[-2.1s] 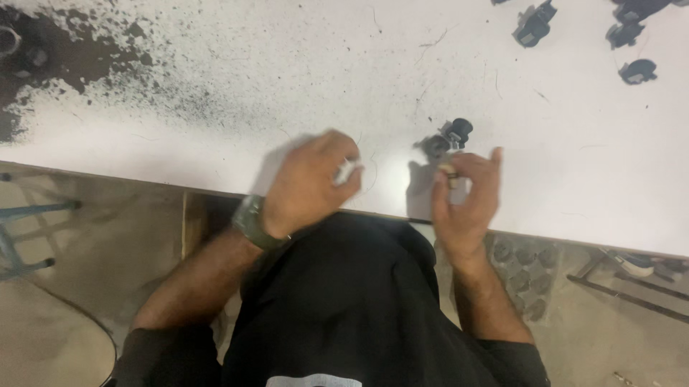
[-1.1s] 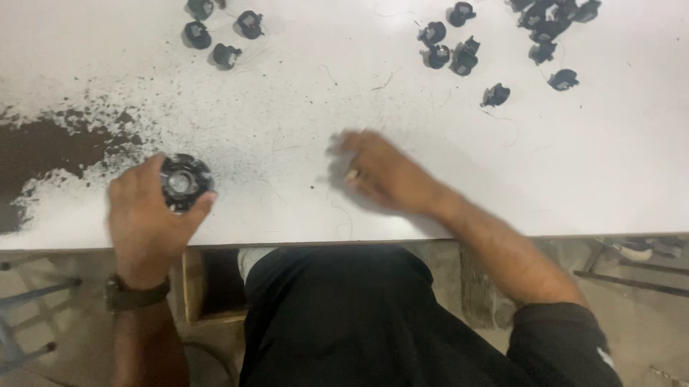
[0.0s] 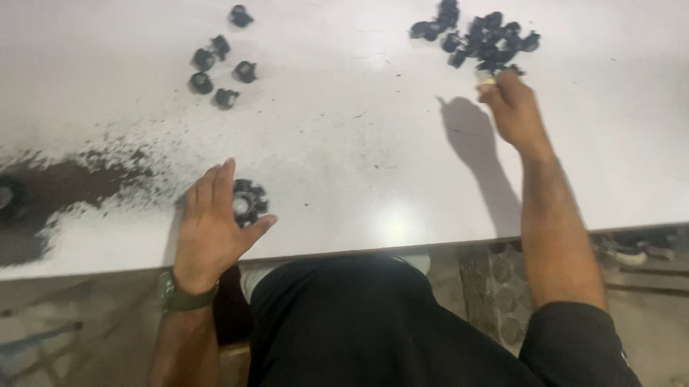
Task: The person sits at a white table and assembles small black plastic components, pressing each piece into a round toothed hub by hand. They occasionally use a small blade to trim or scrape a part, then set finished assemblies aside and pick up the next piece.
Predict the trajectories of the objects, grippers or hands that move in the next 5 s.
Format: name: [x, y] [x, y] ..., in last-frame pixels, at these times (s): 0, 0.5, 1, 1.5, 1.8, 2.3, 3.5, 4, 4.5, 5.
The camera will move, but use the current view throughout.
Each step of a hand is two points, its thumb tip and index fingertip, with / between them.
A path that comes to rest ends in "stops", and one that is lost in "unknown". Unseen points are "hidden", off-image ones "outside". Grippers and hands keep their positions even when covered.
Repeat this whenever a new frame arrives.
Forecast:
small blade with taped handle: [486, 78] [340, 242] [327, 211] [339, 225] [349, 232] [350, 238] [346, 238] [350, 232] [350, 230] [351, 239]
round black toothed hub: [244, 203] [302, 220] [301, 220] [307, 219] [319, 222] [323, 224] [323, 227] [325, 229] [325, 230] [332, 233]
left hand: [270, 222]/[228, 164] [317, 246]/[304, 172] [301, 226]/[293, 221] [307, 227]/[306, 210] [326, 234]/[319, 218] [326, 234]/[322, 223] [327, 232]/[322, 229] [324, 231]/[315, 218] [317, 230]/[318, 218] [323, 229]/[321, 217]
right hand: [484, 80]/[487, 82] [348, 243]/[350, 238] [324, 216]/[331, 208] [333, 226]/[336, 213] [341, 233]/[347, 220] [342, 237]/[344, 226] [342, 236]/[341, 227] [342, 229]/[347, 219] [343, 232]/[345, 222] [343, 239]/[345, 229]

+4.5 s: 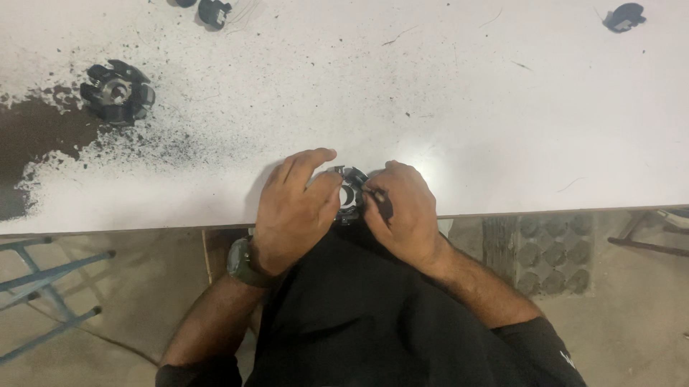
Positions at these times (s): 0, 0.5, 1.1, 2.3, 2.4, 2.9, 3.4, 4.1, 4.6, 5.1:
small blade with taped handle: [376, 193] [376, 204] [372, 211] [420, 157] [415, 165] [383, 183] [375, 195] [373, 194] [373, 195] [378, 186]
round black toothed hub: [344, 195] [352, 198] [351, 198] [464, 73] stops
round black toothed hub: [117, 92] [117, 92] [117, 92] [280, 139] [315, 157] [346, 175] [345, 184] stops
left hand: [336, 191]/[336, 178] [343, 190]/[341, 176] [338, 203]/[334, 194] [306, 171]/[266, 88] [339, 183]/[297, 110] [348, 183]/[339, 165] [344, 187]/[341, 174] [346, 185]/[341, 182] [342, 182]/[334, 178] [341, 178]/[333, 170]
right hand: [367, 194]/[370, 184] [367, 202]/[370, 193] [363, 209]/[365, 201] [422, 164]/[432, 154] [416, 171]/[426, 160] [379, 185]/[385, 174] [368, 193]/[368, 180] [368, 193]/[369, 181] [367, 194]/[370, 184] [369, 181]/[374, 172]

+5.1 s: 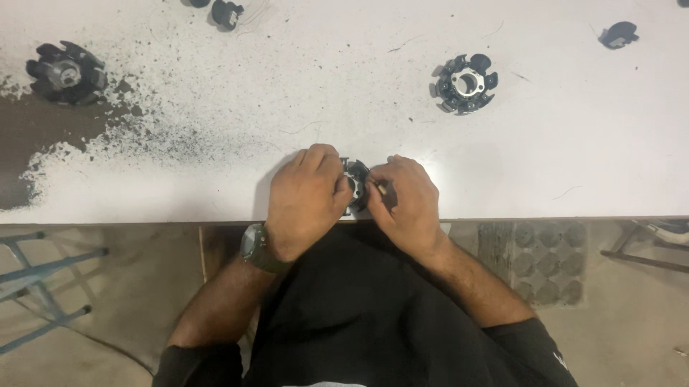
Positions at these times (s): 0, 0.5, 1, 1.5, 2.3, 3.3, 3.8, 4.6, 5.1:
small blade with taped handle: [379, 188] [378, 187] [372, 202] [370, 204] [452, 150] [381, 200] [373, 199] [372, 198] [386, 191]
round black toothed hub: [348, 187] [348, 187] [351, 192] [353, 190] [462, 136] stops
round black toothed hub: [67, 74] [67, 74] [67, 74] [67, 74] [96, 79] [348, 186] stops
left hand: [343, 180]/[335, 171] [336, 188]/[338, 176] [341, 186]/[341, 170] [339, 197]/[339, 183] [140, 87]/[49, 60] [352, 194]/[346, 177] [348, 194]/[345, 184] [346, 185]/[344, 181] [342, 190]/[330, 175]
right hand: [370, 183]/[375, 174] [368, 188]/[373, 174] [364, 201]/[366, 191] [361, 203]/[362, 192] [450, 156]/[460, 148] [374, 199]/[381, 189] [366, 197]/[370, 185] [369, 193]/[367, 185] [376, 185]/[383, 178]

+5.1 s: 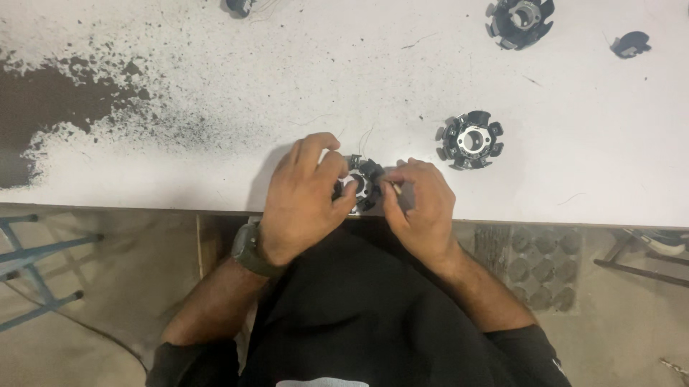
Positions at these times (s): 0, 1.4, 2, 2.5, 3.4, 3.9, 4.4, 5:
small blade with taped handle: [393, 187] [381, 206] [375, 204] [453, 175] [612, 202] [666, 219] [605, 159] [424, 151]
round black toothed hub: [520, 18] [520, 18] [520, 18] [520, 18] [554, 9] outside hidden hidden
round black toothed hub: [470, 141] [470, 141] [470, 141] [469, 141] [528, 12] outside hidden hidden
round black toothed hub: [355, 185] [360, 195] [355, 191] [366, 191] outside outside hidden hidden
small black plastic bobbin: [238, 6] [238, 6] [238, 6] [238, 6] [238, 6] [238, 6] [238, 6] [267, 20]
left hand: [349, 185]/[338, 169] [347, 187]/[347, 176] [343, 195]/[340, 187] [376, 217]/[345, 145] [548, 45]/outside outside [343, 222]/[344, 168] [272, 27]/[273, 12]
right hand: [383, 181]/[391, 174] [371, 203]/[376, 196] [365, 203]/[370, 192] [448, 176]/[464, 172] [609, 208]/[633, 212] [663, 224]/[688, 231] [598, 173]/[600, 173] [426, 156]/[431, 152]

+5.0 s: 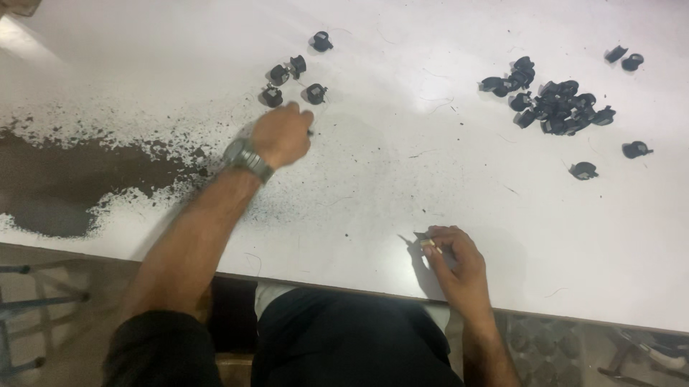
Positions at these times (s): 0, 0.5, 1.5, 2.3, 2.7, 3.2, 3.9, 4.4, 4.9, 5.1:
small blade with taped handle: [426, 242] [414, 249] [398, 257] [396, 305] [393, 304] [391, 305] [393, 305] [391, 282] [389, 260] [391, 260]
small black plastic bobbin: [305, 130] [353, 262] [380, 270] stops
left hand: [308, 135]/[309, 125] [351, 275]/[349, 260] [366, 283]/[367, 275] [371, 286]/[372, 281] [369, 288]/[369, 285] [372, 284]/[367, 283] [368, 288]/[369, 285] [368, 282]/[370, 270] [363, 282]/[364, 275] [359, 283]/[361, 277]
right hand: [428, 246]/[432, 243] [415, 263]/[412, 257] [376, 287]/[390, 264] [387, 298]/[391, 292] [385, 296]/[390, 291] [383, 298]/[389, 293] [386, 295]/[388, 294] [393, 288]/[392, 284] [374, 291]/[383, 269] [373, 289]/[383, 271]

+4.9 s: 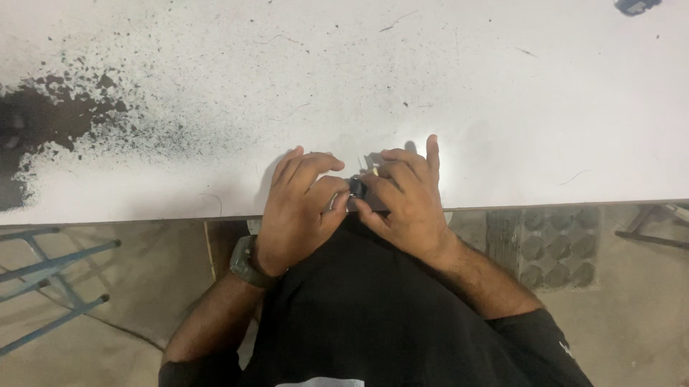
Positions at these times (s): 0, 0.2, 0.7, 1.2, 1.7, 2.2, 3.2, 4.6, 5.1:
small blade with taped handle: [370, 168] [373, 167] [372, 166] [381, 218] [393, 205] [458, 137] [397, 184] [384, 193] [398, 187]
small black plastic bobbin: [354, 189] [356, 187] [355, 189] [361, 196] [372, 185] outside stops
round black toothed hub: [6, 124] [6, 124] [6, 124] [6, 124] [6, 124] [44, 99] [365, 175] [344, 174] [350, 187]
left hand: [341, 198]/[340, 191] [338, 199]/[336, 194] [337, 196]/[334, 188] [351, 201]/[343, 198] [363, 198]/[354, 195] [121, 106]/[25, 88] [366, 188]/[362, 165] [359, 180]/[356, 175] [351, 178]/[344, 161]
right hand: [358, 204]/[364, 179] [357, 202]/[365, 181] [360, 204]/[365, 181] [374, 214]/[377, 207] [387, 196]/[383, 190] [458, 145]/[470, 136] [393, 186]/[401, 174] [376, 187]/[377, 179] [385, 179]/[391, 172]

